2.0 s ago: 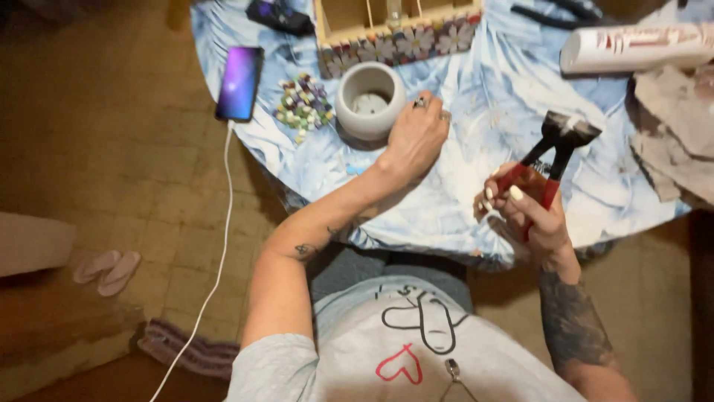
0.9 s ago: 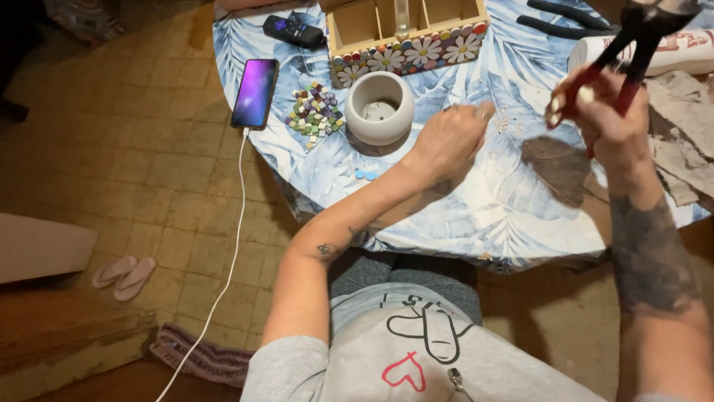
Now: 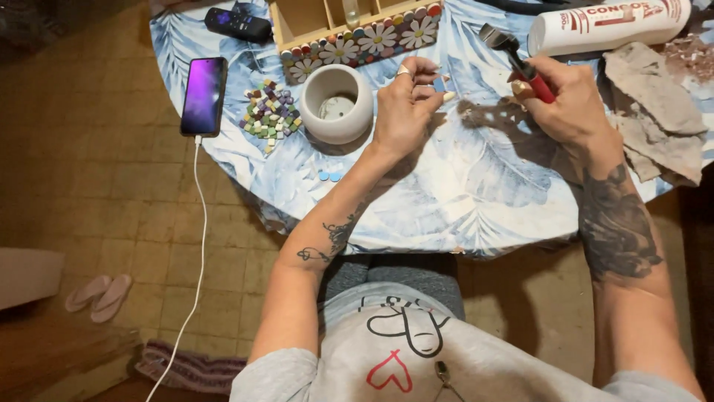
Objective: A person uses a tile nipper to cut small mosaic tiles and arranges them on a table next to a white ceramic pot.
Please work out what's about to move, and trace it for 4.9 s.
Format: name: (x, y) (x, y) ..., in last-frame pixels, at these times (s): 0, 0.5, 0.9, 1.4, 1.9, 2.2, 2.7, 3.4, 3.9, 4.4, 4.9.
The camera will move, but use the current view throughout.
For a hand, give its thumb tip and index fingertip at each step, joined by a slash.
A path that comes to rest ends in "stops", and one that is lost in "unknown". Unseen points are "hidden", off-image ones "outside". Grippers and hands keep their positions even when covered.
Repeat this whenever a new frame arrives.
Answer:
red-handled tile nipper: (518, 63) (506, 68) (502, 74) (480, 89) (479, 93) (478, 92) (476, 93) (475, 93) (477, 94) stops
small blue mosaic tile: (440, 84) (436, 79) (439, 74) (437, 68) (440, 73) (439, 72) (437, 73) (437, 73) (439, 75) stops
left hand: (447, 92)/(434, 74) (434, 89)/(436, 68) (438, 82)/(437, 65) (427, 74)/(428, 65) (429, 76)/(429, 66) stops
right hand: (518, 84)/(521, 91) (520, 98)/(514, 74) (519, 103)/(513, 83) (503, 116)/(493, 83) (493, 118)/(489, 86) (495, 116)/(489, 87) (492, 114)/(489, 88) (494, 116)/(489, 89) (497, 115)/(494, 97) (495, 113)/(493, 99) (497, 117)/(491, 89)

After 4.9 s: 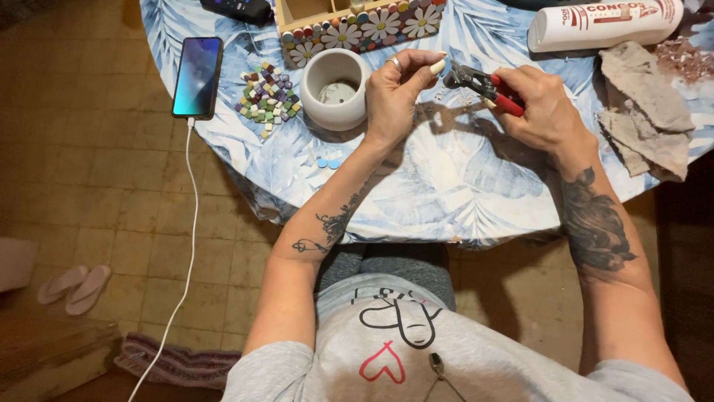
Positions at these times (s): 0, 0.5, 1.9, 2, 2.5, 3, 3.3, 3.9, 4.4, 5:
red-handled tile nipper: (483, 86) (483, 89) (483, 93) (484, 94) stops
small blue mosaic tile: (447, 65) (446, 70) (449, 78) (449, 78) (451, 82) (450, 90) (449, 89) (451, 92) (451, 89) (462, 83)
left hand: (437, 65)/(440, 58) (438, 63)/(436, 71) (444, 72)/(436, 90) (443, 71)/(434, 91) (448, 75)/(437, 91) (448, 81)/(434, 96) (446, 81)/(434, 93) (448, 82)/(437, 96) (449, 81)/(438, 93) (457, 78)/(440, 101)
right hand: (500, 107)/(495, 79) (499, 109)/(495, 84) (496, 112)/(493, 86) (498, 113)/(494, 87) (507, 117)/(496, 87) (507, 121)/(494, 87) (508, 121)/(493, 87) (506, 121)/(494, 86) stops

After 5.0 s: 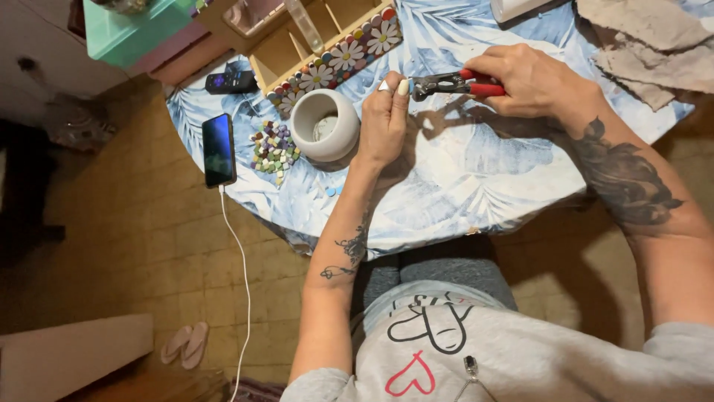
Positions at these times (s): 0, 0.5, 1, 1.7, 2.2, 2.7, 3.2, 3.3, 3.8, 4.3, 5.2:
right hand: (478, 97)/(467, 75) (480, 95)/(471, 75) (478, 93)/(469, 72) (481, 100)/(465, 73) (485, 97)/(472, 77) (485, 91)/(481, 77) (485, 98)/(465, 66) (483, 99)/(465, 68) (484, 100)/(464, 71) (488, 99)/(471, 78) (499, 90)/(484, 75)

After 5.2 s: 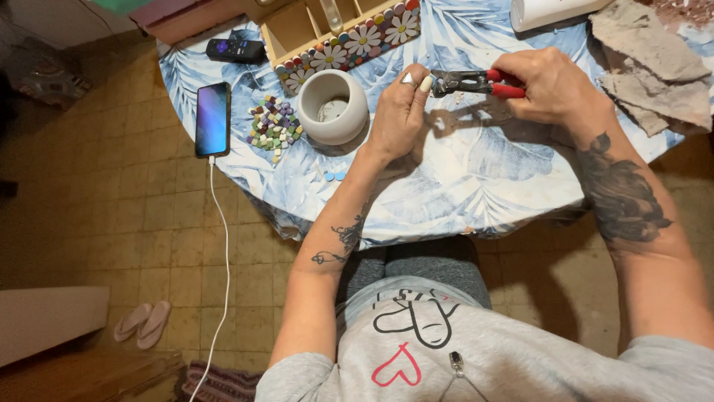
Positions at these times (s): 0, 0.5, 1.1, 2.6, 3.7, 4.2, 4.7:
small blue mosaic tile: (432, 83) (431, 86) (432, 89) (433, 90) (432, 101) (429, 90) (434, 89)
left hand: (426, 80)/(424, 95) (426, 83)/(422, 94) (428, 85)/(421, 100) (428, 87)/(421, 101) (424, 102)/(417, 106) (420, 86)/(425, 98) (428, 87)/(424, 101)
right hand: (511, 94)/(499, 78) (507, 101)/(486, 70) (507, 103)/(497, 83) (508, 101)/(497, 81) (506, 106)/(484, 78) (505, 102)/(488, 78) (508, 100)/(490, 75)

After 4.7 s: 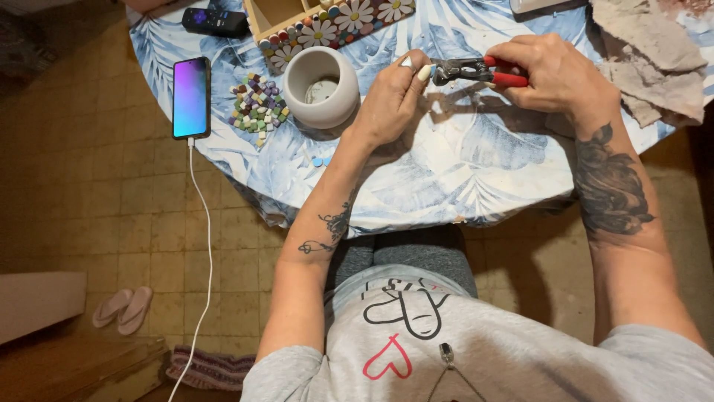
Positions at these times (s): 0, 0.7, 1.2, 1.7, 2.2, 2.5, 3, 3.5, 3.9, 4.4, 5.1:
red-handled tile nipper: (477, 71) (478, 70) (476, 71) (476, 72) (475, 70) (472, 68) (471, 67) (478, 48) (489, 27) (494, 25) (519, 44)
small blue mosaic tile: (433, 70) (433, 71) (431, 71) (430, 73) (430, 69) (428, 65) (427, 66) (429, 68) (430, 70) (429, 72) (341, 130)
left hand: (427, 68)/(421, 84) (428, 67)/(423, 82) (423, 67)/(419, 80) (425, 69)/(418, 83) (422, 68)/(415, 81) (422, 63)/(414, 78) (421, 61)/(414, 79) (421, 60)/(431, 73) (419, 62)/(445, 62) (399, 50)/(441, 63) (344, 127)/(350, 117)
right hand: (507, 86)/(489, 58) (516, 85)/(500, 60) (504, 86)/(487, 51) (504, 86)/(491, 60) (501, 86)/(484, 54) (498, 86)/(483, 48) (498, 85)/(483, 52) (497, 69)/(498, 52) (499, 56)/(499, 37) (498, 51)/(500, 37) (504, 63)/(502, 48)

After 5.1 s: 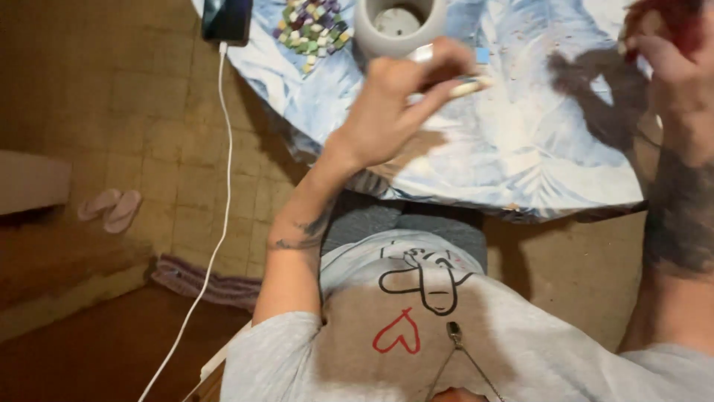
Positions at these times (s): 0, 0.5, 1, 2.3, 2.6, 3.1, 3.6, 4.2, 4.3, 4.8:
red-handled tile nipper: (660, 20) (567, 108) (552, 113) (589, 99) (604, 104) (611, 111) (622, 50) outside outside outside
small blue mosaic tile: (419, 78) (349, 105) (349, 103) (359, 100) stops
small blue mosaic tile: (482, 54) (482, 54) (482, 54) (482, 54) (482, 54) hidden hidden outside outside outside
left hand: (463, 83)/(472, 72) (346, 101)/(343, 87) (332, 102)/(329, 87) (303, 126)/(281, 124) (334, 129)/(320, 116) (464, 59)/(476, 34) (544, 16)/(536, 16) outside outside outside
right hand: (631, 40)/(636, 19) (555, 115)/(523, 111) (542, 120)/(527, 110) (540, 135)/(531, 116) (547, 146)/(537, 120) (556, 152)/(543, 126) (592, 87)/(593, 73) (651, 15)/(648, 15) (650, 30)/(645, 11) (632, 45)/(631, 5)

